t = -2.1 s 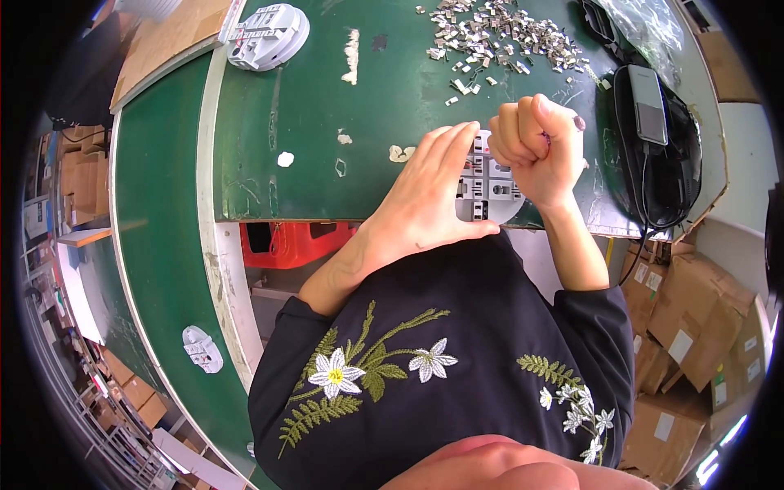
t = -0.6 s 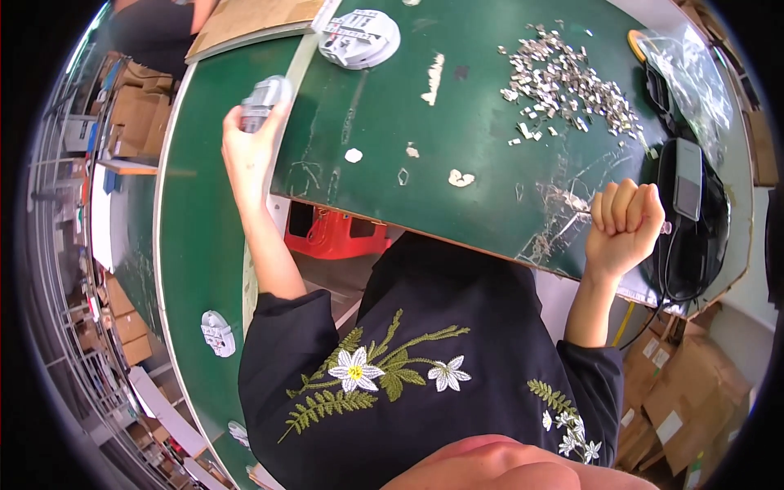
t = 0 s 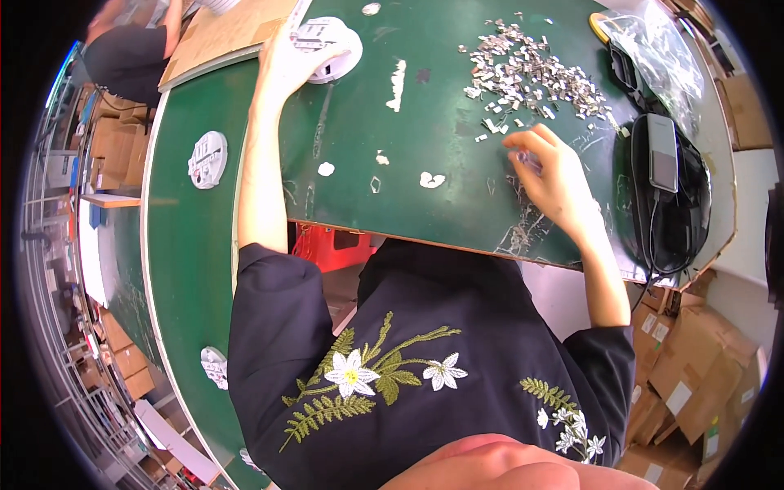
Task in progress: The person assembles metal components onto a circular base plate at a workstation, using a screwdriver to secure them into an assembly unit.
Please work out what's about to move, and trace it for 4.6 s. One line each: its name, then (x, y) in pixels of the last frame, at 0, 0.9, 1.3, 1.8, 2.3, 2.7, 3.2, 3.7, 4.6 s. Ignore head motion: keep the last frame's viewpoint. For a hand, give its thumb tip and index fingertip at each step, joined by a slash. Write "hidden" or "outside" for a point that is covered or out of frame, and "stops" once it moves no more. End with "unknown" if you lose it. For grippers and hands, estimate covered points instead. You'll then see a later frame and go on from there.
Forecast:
round grey plastic base plate: (325, 45) (503, 213) (503, 212) (502, 210) (501, 210) (499, 211) (500, 211) (498, 210) (488, 212)
small screwdriver with purple handle: (527, 159) (565, 186) (557, 180) (551, 175) (545, 165) (537, 160) (531, 158) (552, 176) (513, 195)
left hand: (338, 52)/(308, 19) (499, 248)/(515, 161) (500, 205)/(505, 188) (499, 197)/(502, 190) (499, 198)/(502, 192) (499, 198)/(500, 194) (498, 200)/(500, 195) (500, 197)/(498, 192) (481, 195)/(485, 188)
right hand: (518, 162)/(515, 155) (529, 188)/(528, 182) (528, 190)/(525, 188) (524, 192)/(524, 192) (519, 188)/(522, 191) (517, 187)/(522, 193) (516, 188)/(523, 191) (522, 192)/(517, 185) (512, 200)/(508, 192)

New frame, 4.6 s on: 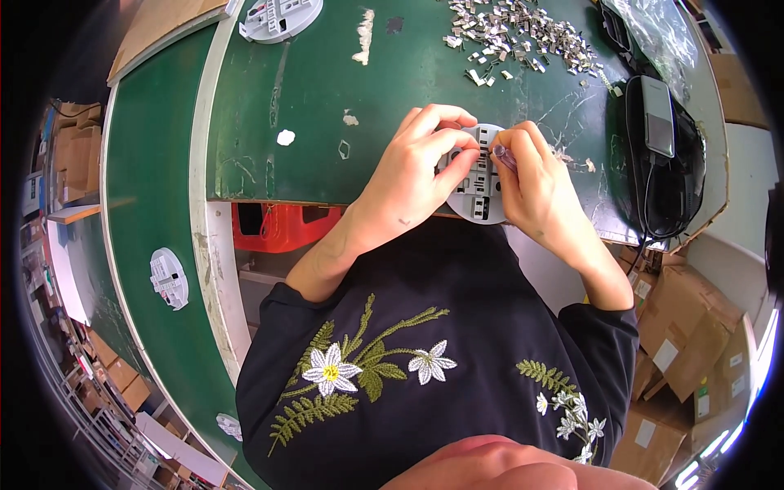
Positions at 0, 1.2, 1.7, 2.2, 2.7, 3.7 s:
small screwdriver with purple handle: (505, 157) (492, 174) (487, 163) (641, 128) (611, 109) (530, 121)
left hand: (469, 158)/(473, 150) (472, 162)/(476, 154) (467, 165)/(474, 154) (472, 166)/(484, 158) (471, 172)/(476, 158) (481, 226)/(484, 134)
right hand: (503, 162)/(499, 153) (505, 184)/(493, 160) (492, 166)/(492, 164) (604, 103)/(607, 157) (568, 75)/(576, 143) (495, 87)/(494, 147)

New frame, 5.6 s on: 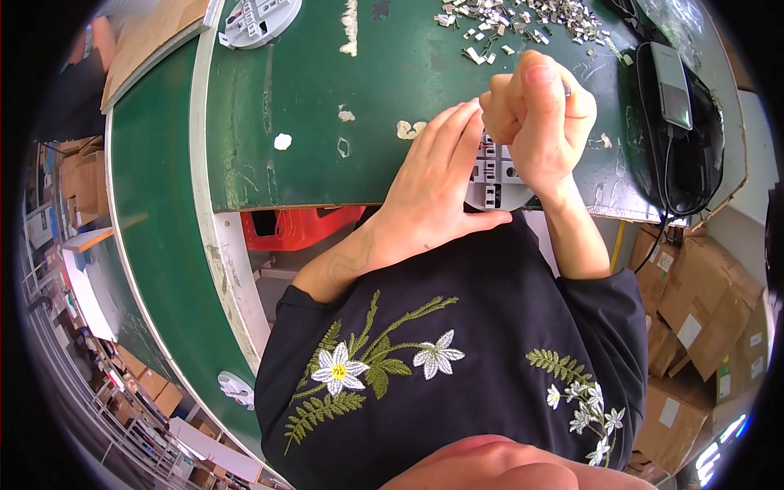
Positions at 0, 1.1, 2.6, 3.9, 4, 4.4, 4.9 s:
round grey plastic base plate: hidden (501, 166) (163, 292) stops
round grey plastic base plate: (261, 20) (261, 20) (400, 95) (529, 175) stops
small screwdriver with purple handle: (565, 89) hidden (532, 70) (574, 114) (571, 112) stops
small metal clip: hidden hidden (499, 65) (520, 134) (519, 132) (517, 136) (516, 139)
right hand: (530, 47)/(525, 114) (532, 94)/(547, 132) (519, 72)/(514, 58) (535, 135)/(528, 130) (533, 136)/(526, 132) (529, 136)/(525, 136) (528, 139)/(521, 137)

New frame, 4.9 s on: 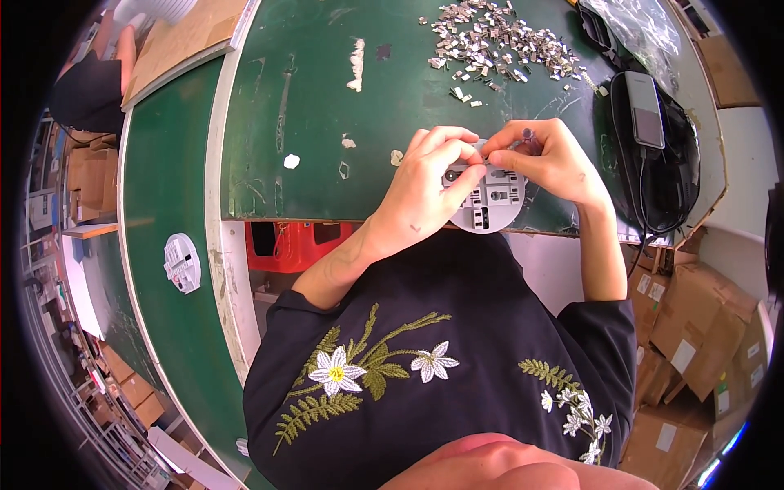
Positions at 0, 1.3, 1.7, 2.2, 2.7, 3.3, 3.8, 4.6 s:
round grey plastic base plate: (485, 186) (456, 182) (453, 183) (459, 190) (473, 193) (491, 192) (504, 190) (508, 192)
small screwdriver with purple handle: (529, 138) (482, 192) (485, 192) (488, 183) (511, 176) (514, 162) (508, 162) hidden
left hand: (477, 173)/(474, 168) (457, 176)/(458, 169) (459, 176)/(459, 171) (456, 180)/(459, 169) (463, 184)/(470, 163) (460, 179)/(471, 165) (455, 184)/(465, 172) (452, 182)/(465, 172)
right hand: (495, 161)/(489, 160) (490, 183)/(481, 173) (488, 190)/(479, 177) (486, 183)/(473, 170) (489, 182)/(478, 172) (494, 173)/(483, 170) (489, 174)/(478, 173) unknown

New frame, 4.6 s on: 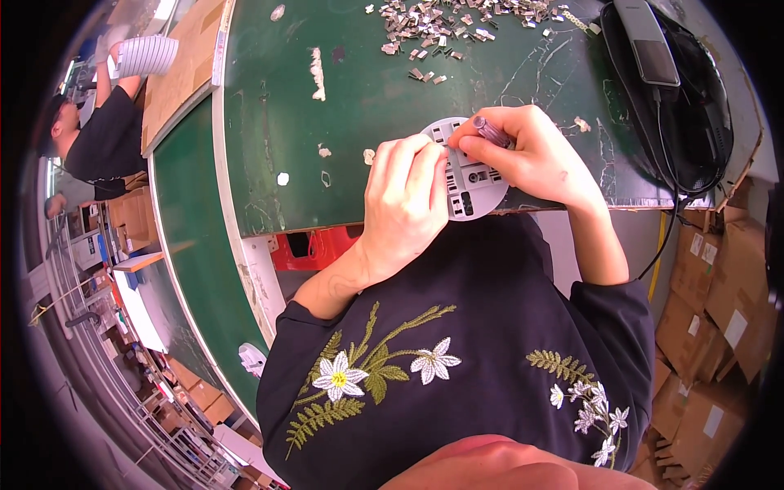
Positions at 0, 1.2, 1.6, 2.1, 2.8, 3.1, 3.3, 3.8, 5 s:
round grey plastic base plate: (462, 169) (422, 169) (423, 169) (420, 169) (419, 169) (417, 171) (418, 171) (421, 175) (164, 268)
small screwdriver with purple handle: hidden (499, 103) (500, 109) (508, 107) (505, 114) (526, 109) (524, 110) (515, 113) (551, 125)
left hand: (436, 163)/(443, 150) (466, 195)/(454, 150) (467, 194)/(457, 147) (466, 193)/(455, 149) (465, 194)/(453, 151) (468, 199)/(446, 136) (482, 212)/(438, 121) (489, 213)/(437, 119) (216, 144)/(198, 145)

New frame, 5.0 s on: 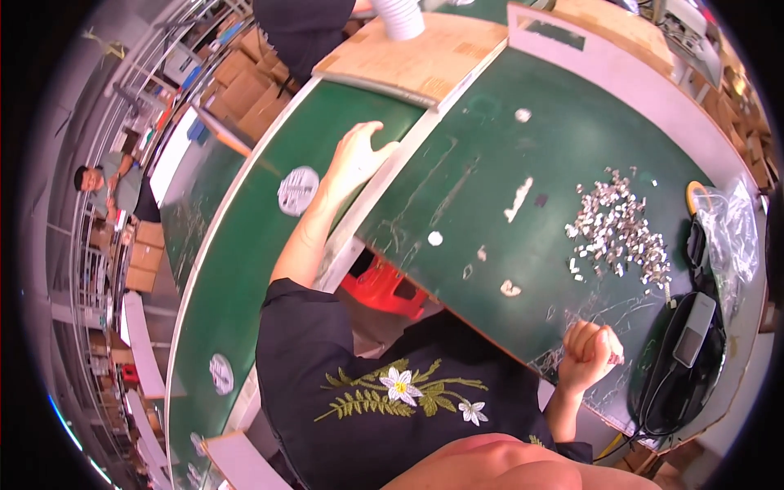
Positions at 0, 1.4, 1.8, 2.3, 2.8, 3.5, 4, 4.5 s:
small screwdriver with purple handle: (616, 359) (592, 352) (591, 350) (590, 346) (584, 342) (576, 345) (573, 345) (615, 319)
tall stack of grey base plates: (398, 15) (396, 10) (405, 12) (427, 23) (460, 48) (524, 101) (530, 126) (530, 126)
round grey plastic base plate: hidden outside outside (412, 2) (445, 14) (520, 67) (538, 79) (531, 42)
left hand: (399, 151)/(381, 131) (415, 29)/(388, 22) (424, 33)/(397, 28) (441, 53)/(416, 35) (478, 86)/(457, 53) (537, 155)/(500, 110) (534, 134)/(475, 78) (535, 87)/(536, 22)
right hand: (601, 330)/(589, 359) (645, 340)/(631, 353) (646, 338)/(632, 352) (646, 328)/(633, 346) (637, 317)/(627, 339) (629, 318)/(620, 341) (628, 314)/(617, 339) (596, 306)/(596, 298)

